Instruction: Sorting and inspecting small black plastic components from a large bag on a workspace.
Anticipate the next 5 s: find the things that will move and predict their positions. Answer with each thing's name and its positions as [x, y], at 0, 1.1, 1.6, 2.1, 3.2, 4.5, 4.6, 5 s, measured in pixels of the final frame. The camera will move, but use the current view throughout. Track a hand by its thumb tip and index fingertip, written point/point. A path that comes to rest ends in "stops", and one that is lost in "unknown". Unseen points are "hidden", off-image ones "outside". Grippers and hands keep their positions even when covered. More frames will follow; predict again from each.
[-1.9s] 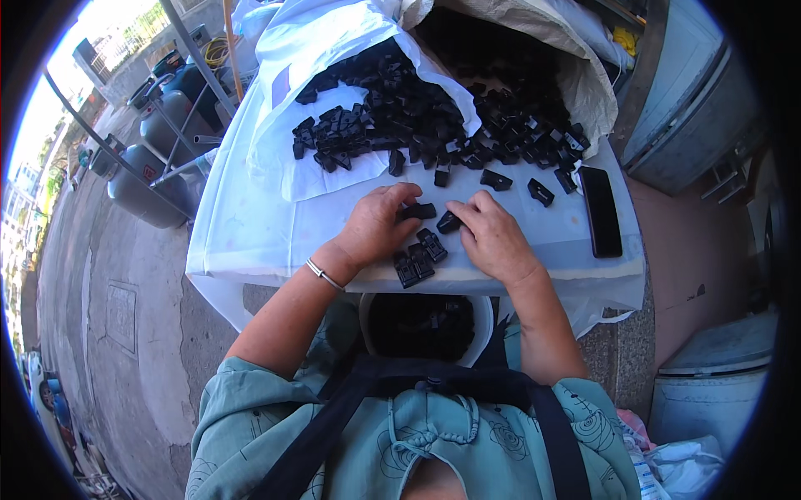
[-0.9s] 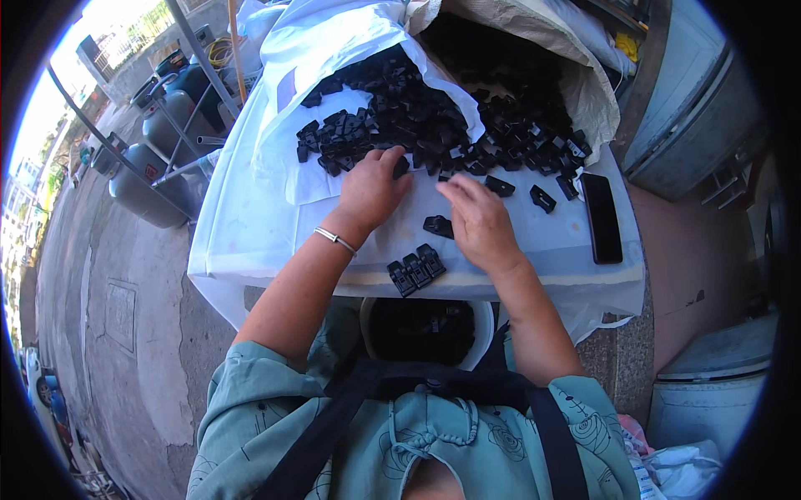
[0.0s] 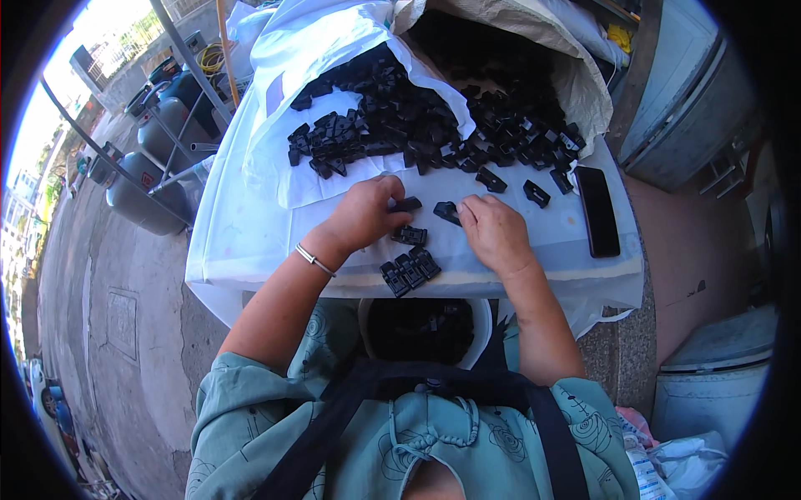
black plastic buckle: [447, 212] [429, 264] stops
black plastic insert: hidden [432, 155] [417, 194] [427, 216] hidden hidden hidden hidden
black plastic buckle: [491, 180] [487, 181] [480, 205] [464, 230] [441, 264] stops
black plastic buckle: [537, 194] [537, 194] [537, 194] [537, 194] [521, 196] [444, 220] stops
left hand: [402, 216]/[403, 198] [423, 162]/[429, 142] [421, 196]/[425, 186] [414, 219]/[421, 201] [412, 202]/[424, 191] [428, 195]/[430, 156] [439, 181]/[436, 144] [429, 203]/[440, 175]
right hand: [457, 217]/[458, 203] [483, 191]/[487, 173] [498, 202]/[487, 182] [473, 237]/[466, 214] [519, 198]/[524, 179] [457, 196]/[453, 172] [462, 165]/[462, 139] [470, 195]/[473, 171]

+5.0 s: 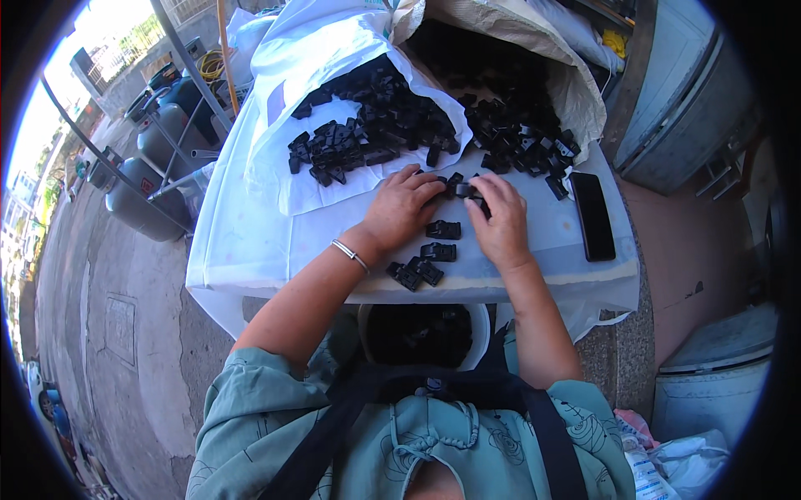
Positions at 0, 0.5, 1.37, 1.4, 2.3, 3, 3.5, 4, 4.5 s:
black plastic buckle: [443, 230] [447, 245] [431, 235] [431, 234] [422, 277] stops
black plastic buckle: [479, 204] [481, 203] [481, 203] [481, 203] [473, 218] [470, 229] [433, 229] [439, 240] [439, 240]
black plastic buckle: [453, 185] [453, 185] [453, 185] [453, 185] [453, 185] [453, 185] [453, 185] [470, 186] [458, 204]
black plastic insert: hidden hidden [409, 198] [409, 198] [409, 198] [409, 198] [409, 198] [415, 206] [433, 226]
left hand: [429, 210]/[439, 183] [430, 201]/[434, 190] [428, 246]/[433, 195] [428, 247]/[432, 194] [444, 212]/[451, 193] [429, 235]/[425, 217] [419, 240]/[423, 187] [407, 215]/[409, 206] [420, 233]/[426, 210]
right hand: [469, 202]/[472, 179] [451, 251]/[450, 229] [446, 237]/[439, 217] [444, 238]/[435, 219] [481, 230]/[476, 207] [468, 244]/[462, 221] [444, 236]/[431, 225] [481, 189]/[473, 164] [469, 206]/[471, 193]

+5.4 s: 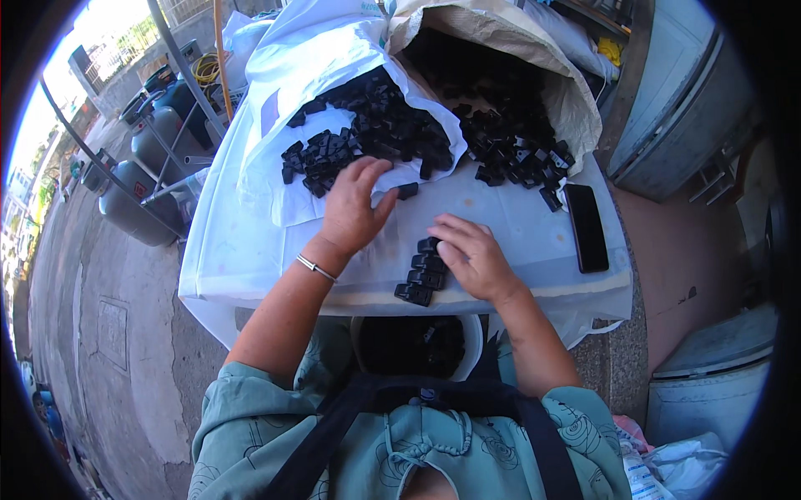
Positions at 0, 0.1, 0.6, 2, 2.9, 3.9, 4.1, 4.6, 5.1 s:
black plastic buckle: hidden hidden hidden hidden [490, 248] [417, 264] [418, 264] [437, 283] [437, 283]
black plastic insert: hidden hidden hidden hidden hidden hidden hidden [418, 228] [424, 243]
black plastic buckle: hidden hidden hidden hidden hidden hidden hidden [460, 215] [461, 239]
left hand: [389, 192]/[388, 162] [366, 166]/[357, 137] [402, 145]/[392, 122] unknown
right hand: [438, 247]/[431, 227] [474, 218]/[470, 198] [494, 150]/[504, 147] [426, 243]/[427, 230] [469, 243]/[464, 219] [429, 262]/[415, 245] [428, 263]/[419, 244] [463, 219]/[469, 204] [470, 240]/[458, 219]

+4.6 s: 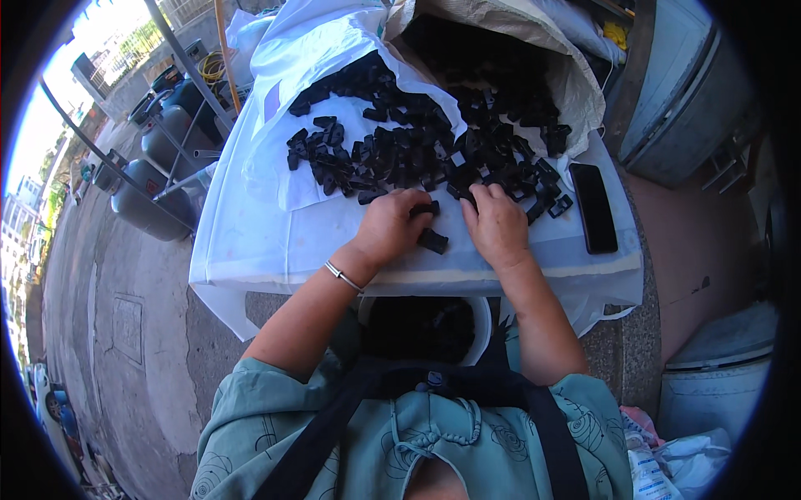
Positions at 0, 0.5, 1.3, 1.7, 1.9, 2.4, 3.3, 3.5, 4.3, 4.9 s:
black plastic insert: [424, 209] [430, 224] hidden hidden hidden hidden hidden hidden hidden hidden
black plastic buckle: [466, 195] [466, 219] [447, 232] [447, 232] [447, 232] hidden hidden hidden hidden hidden
black plastic insert: hidden hidden hidden [407, 207] [405, 212] [413, 245] hidden hidden hidden hidden
black plastic buckle: hidden hidden hidden [474, 216] [456, 224] [433, 238] [424, 265] stops
black plastic insert: hidden [367, 210] [367, 210] [367, 210] [367, 210] [367, 210] [389, 243] stops
black plastic buckle: hidden hidden hidden hidden hidden hidden hidden hidden [469, 205] [441, 233]
left hand: [425, 216]/[426, 199] [421, 235]/[426, 202] [435, 200]/[432, 173] [408, 220]/[405, 195] [400, 222]/[400, 197] [401, 256]/[409, 218] [394, 243]/[398, 226] [390, 249]/[394, 232] [399, 248]/[401, 228] [399, 250]/[406, 223]
right hand: [469, 199]/[476, 185] [476, 220]/[464, 199] [463, 192]/[469, 170] [484, 219]/[487, 204] [467, 233]/[465, 212] [445, 248]/[433, 223] [439, 223]/[431, 210] [437, 235]/[433, 220] [479, 199]/[487, 196] [456, 230]/[456, 211]

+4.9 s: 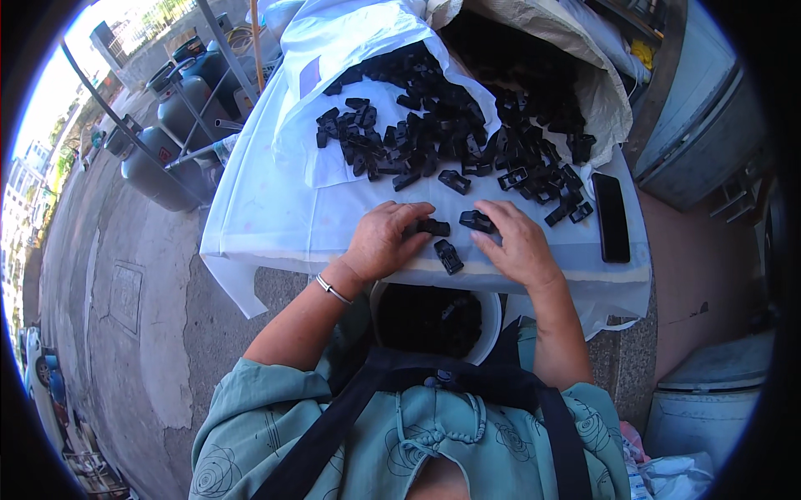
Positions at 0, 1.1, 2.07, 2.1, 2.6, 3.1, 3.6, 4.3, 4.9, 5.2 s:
black plastic buckle: [477, 221] [451, 243] stops
black plastic insert: [405, 180] [422, 200] [428, 212] [425, 211] hidden hidden hidden hidden hidden hidden
black plastic buckle: [454, 181] [455, 206] [443, 214] [441, 214] [441, 214] [455, 259] stops
black plastic insert: hidden hidden hidden hidden hidden [435, 167] [441, 207] [431, 220] hidden hidden
black plastic buckle: hidden hidden hidden hidden hidden [512, 174] [501, 192] [483, 218] [447, 225] [467, 234]
left hand: [422, 237]/[432, 211] [406, 207]/[421, 192] [433, 227]/[441, 197] [433, 226]/[440, 196] [420, 211]/[428, 181] [434, 192]/[432, 191] [435, 216]/[446, 192] [420, 207]/[440, 189] [435, 234]/[445, 200] [440, 244]/[447, 224]
right hand: [481, 223]/[481, 205] [459, 217]/[455, 192] [455, 221]/[444, 203] [451, 222]/[439, 205] [453, 225]/[441, 208] [510, 186]/[506, 168] [506, 228]/[507, 217] [484, 228]/[484, 198] [458, 241]/[452, 218] [526, 214]/[525, 192]

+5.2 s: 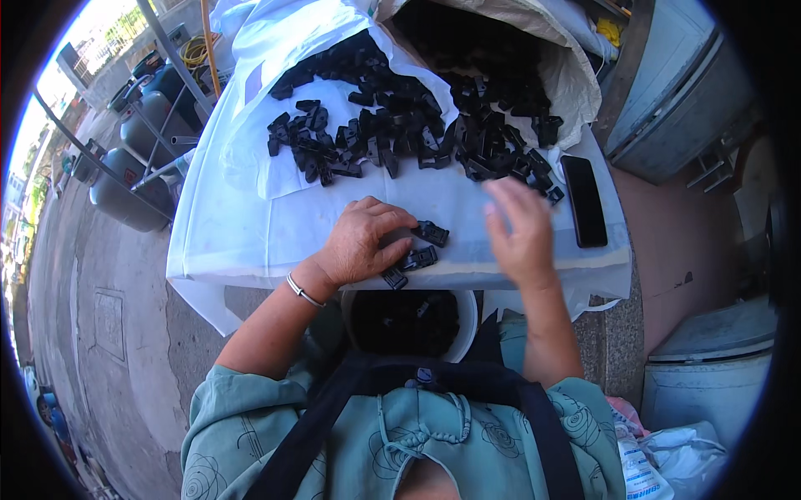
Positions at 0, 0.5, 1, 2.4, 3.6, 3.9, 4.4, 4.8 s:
black plastic buckle: hidden hidden hidden [437, 223] [431, 242] stops
black plastic insert: hidden hidden hidden [350, 173] [363, 171] [408, 209] [415, 215] [394, 213]
black plastic buckle: hidden hidden hidden hidden [466, 200] [491, 218] [434, 219] [408, 214]
left hand: [403, 245]/[408, 223] [396, 238]/[400, 223] [402, 236]/[406, 222] [403, 215]/[404, 184] [363, 179]/[360, 163] [402, 214]/[406, 202] [401, 226]/[406, 212] [398, 225]/[404, 181]
right hand: [491, 206]/[489, 183] [569, 204]/[608, 185] [567, 194]/[598, 177] [453, 231]/[446, 205] [449, 228]/[450, 204] [490, 218]/[489, 196] [439, 229]/[434, 197] [418, 222]/[408, 192]

